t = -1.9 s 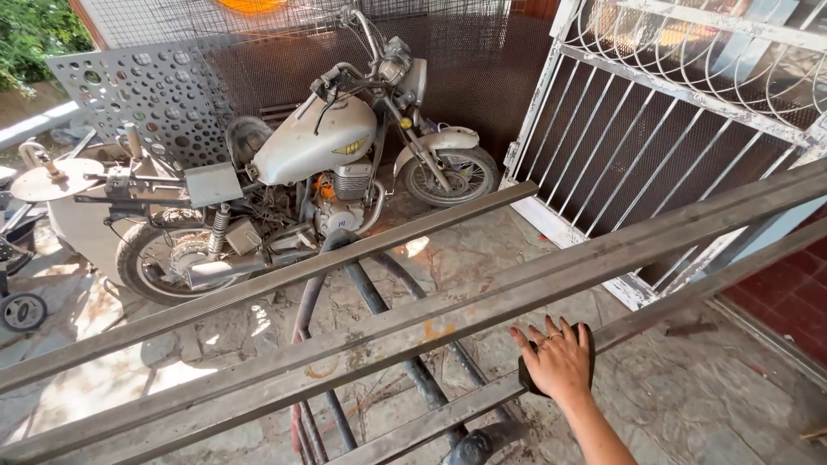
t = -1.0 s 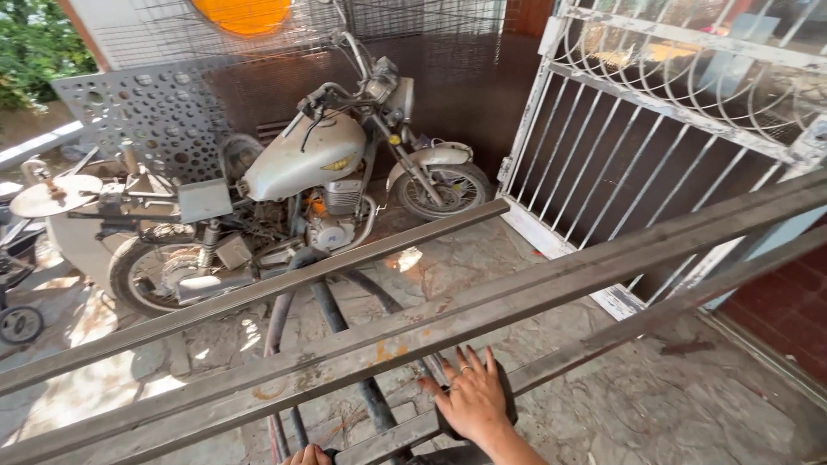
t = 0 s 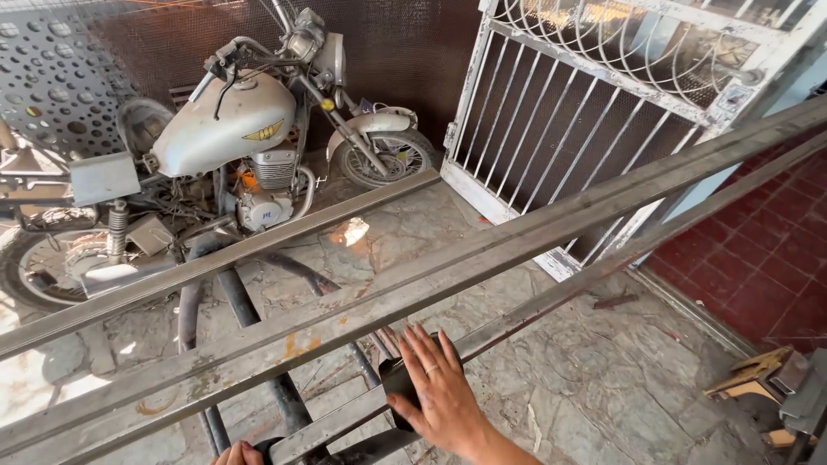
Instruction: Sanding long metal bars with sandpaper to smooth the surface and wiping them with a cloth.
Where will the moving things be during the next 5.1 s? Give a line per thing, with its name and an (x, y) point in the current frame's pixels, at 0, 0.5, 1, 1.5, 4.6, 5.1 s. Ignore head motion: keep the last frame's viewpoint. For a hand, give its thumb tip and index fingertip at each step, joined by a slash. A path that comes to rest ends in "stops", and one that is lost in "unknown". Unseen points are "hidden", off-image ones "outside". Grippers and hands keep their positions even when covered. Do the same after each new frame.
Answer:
dark sandpaper sheet: (419, 377) (499, 333) (525, 321) (526, 322) (511, 329) (491, 337)
dark green cloth: (249, 460) outside outside outside hidden outside
right hand: (388, 399)/(399, 334) (462, 379)/(487, 316) (488, 348)/(511, 298) (486, 371)/(512, 310) (469, 362)/(499, 308) (445, 378)/(472, 315)

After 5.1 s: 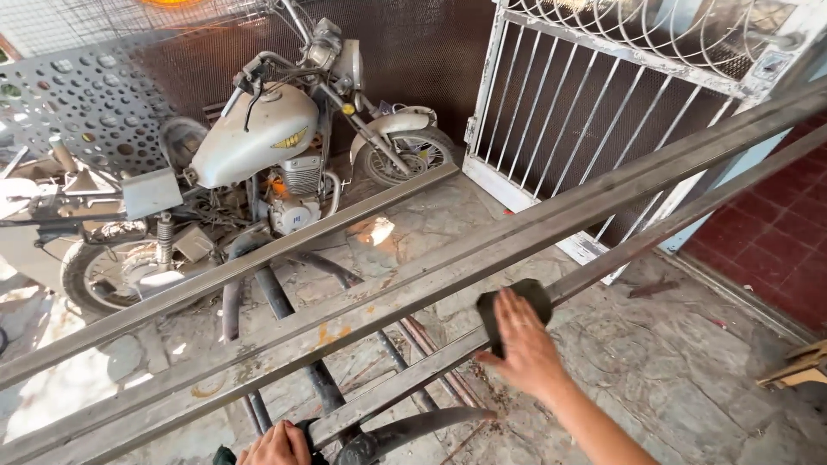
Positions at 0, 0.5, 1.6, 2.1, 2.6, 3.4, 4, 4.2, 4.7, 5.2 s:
dark sandpaper sheet: (513, 314) (504, 322) (524, 307) (561, 295) (594, 277) (561, 303) (597, 268) (561, 298) (578, 280) (584, 261)
dark green cloth: (274, 448) (301, 435) (301, 428) (303, 427) (352, 408) (420, 382) (403, 379) (405, 383) (405, 383) (395, 370)
left hand: (287, 423)/(295, 448) (287, 428)/(292, 443) (330, 408)/(320, 431) (280, 427)/(285, 421) unknown
right hand: (471, 355)/(494, 294) (456, 374)/(475, 301) (502, 350)/(507, 287) (526, 338)/(537, 279) (565, 323)/(570, 270) (547, 361)/(535, 296) (558, 318)/(565, 253) (527, 360)/(540, 277) (537, 337)/(551, 265) (539, 303)/(558, 248)

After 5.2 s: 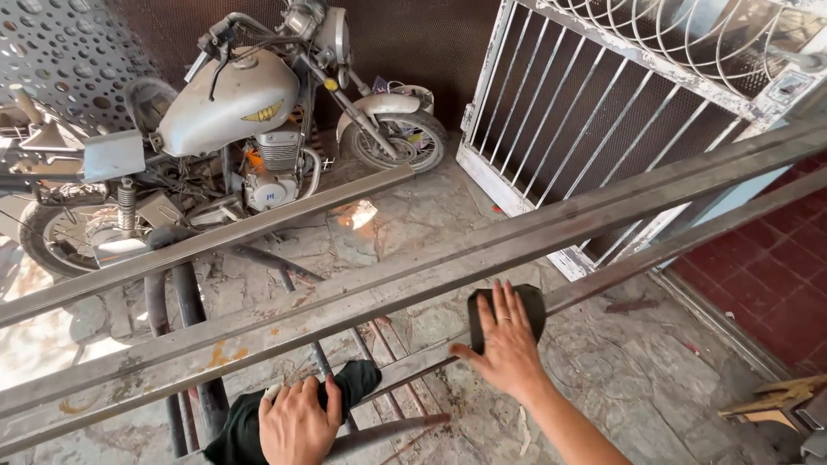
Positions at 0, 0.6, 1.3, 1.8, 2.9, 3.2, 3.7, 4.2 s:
dark sandpaper sheet: (507, 316) (491, 346) (449, 362) (447, 369) (467, 351) (487, 345) (485, 353) (516, 334)
dark green cloth: (287, 411) (300, 403) (287, 420) (290, 425) (296, 410) (291, 419) (291, 420) (295, 428)
right hand: (451, 357)/(480, 297) (441, 388)/(481, 318) (398, 414)/(431, 328) (395, 439)/(422, 348) (417, 412)/(437, 331) (447, 416)/(456, 331) (453, 412)/(459, 334) (477, 404)/(489, 321)

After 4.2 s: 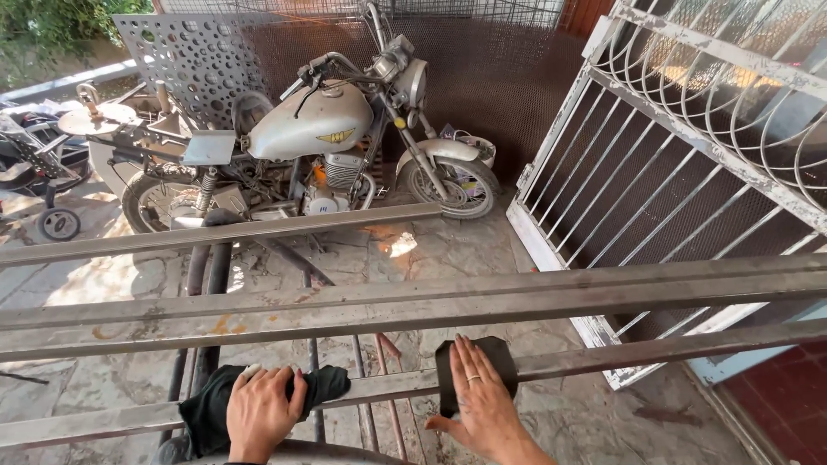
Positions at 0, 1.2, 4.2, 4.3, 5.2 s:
dark sandpaper sheet: (476, 371) (480, 366) (509, 360) (528, 352) (555, 356)
dark green cloth: (256, 400) (255, 397) hidden (317, 388) (353, 380)
right hand: (423, 430)/(450, 348) (432, 401)/(462, 336) (462, 378)/(508, 332) (477, 354)/(520, 324) (489, 353)/(530, 335)

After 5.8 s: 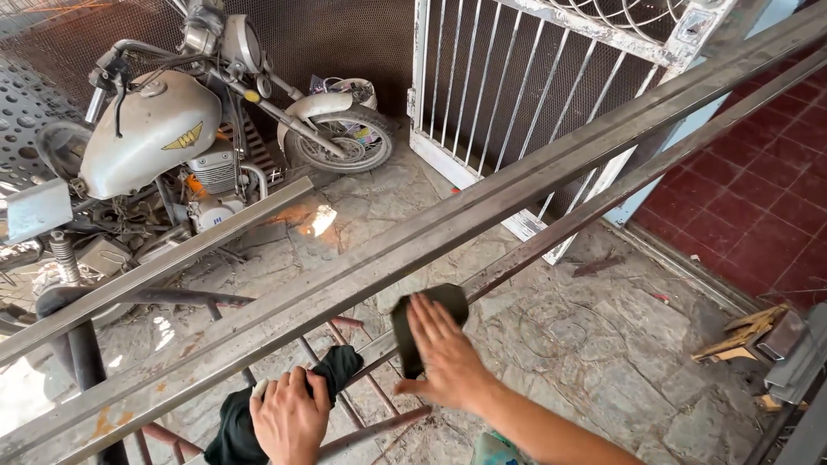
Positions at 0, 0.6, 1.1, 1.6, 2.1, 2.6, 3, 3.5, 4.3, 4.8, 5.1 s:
dark sandpaper sheet: (429, 323) (500, 272) (493, 274) (443, 301) (394, 337) (410, 332) (435, 311) (465, 305) (479, 291) (499, 281) (470, 291)
right hand: (391, 388)/(407, 304) (457, 314)/(483, 250) (438, 297)/(475, 247) (397, 335)/(429, 271) (330, 392)/(366, 311) (367, 397)/(384, 314) (391, 375)/(407, 290) (440, 375)/(432, 296) (448, 365)/(451, 279) (462, 354)/(472, 272) (428, 341)/(435, 268)

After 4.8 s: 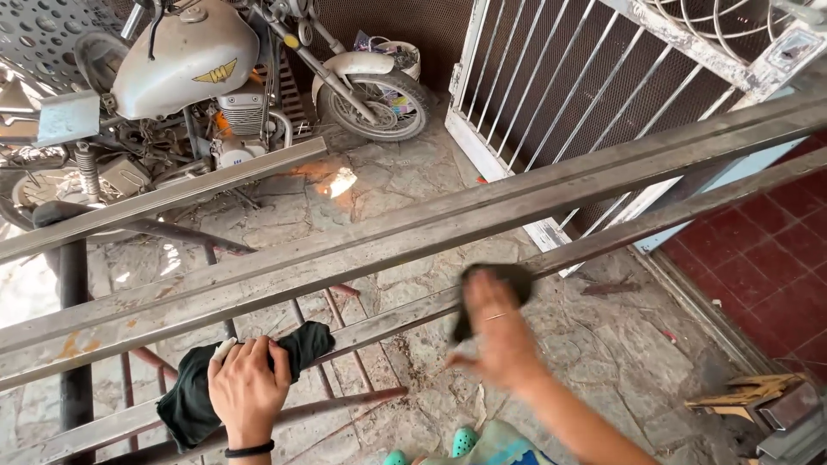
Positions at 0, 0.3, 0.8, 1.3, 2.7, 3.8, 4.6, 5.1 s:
dark sandpaper sheet: (492, 294) (459, 297) (491, 275) (416, 299) (395, 321) (475, 303) (481, 291) (523, 280)
right hand: (434, 362)/(465, 278) (404, 339)/(427, 265) (445, 259)/(478, 256) (358, 275)/(387, 305) (360, 336)/(384, 284) (430, 356)/(451, 279) (440, 347)/(454, 268) (483, 346)/(489, 268)

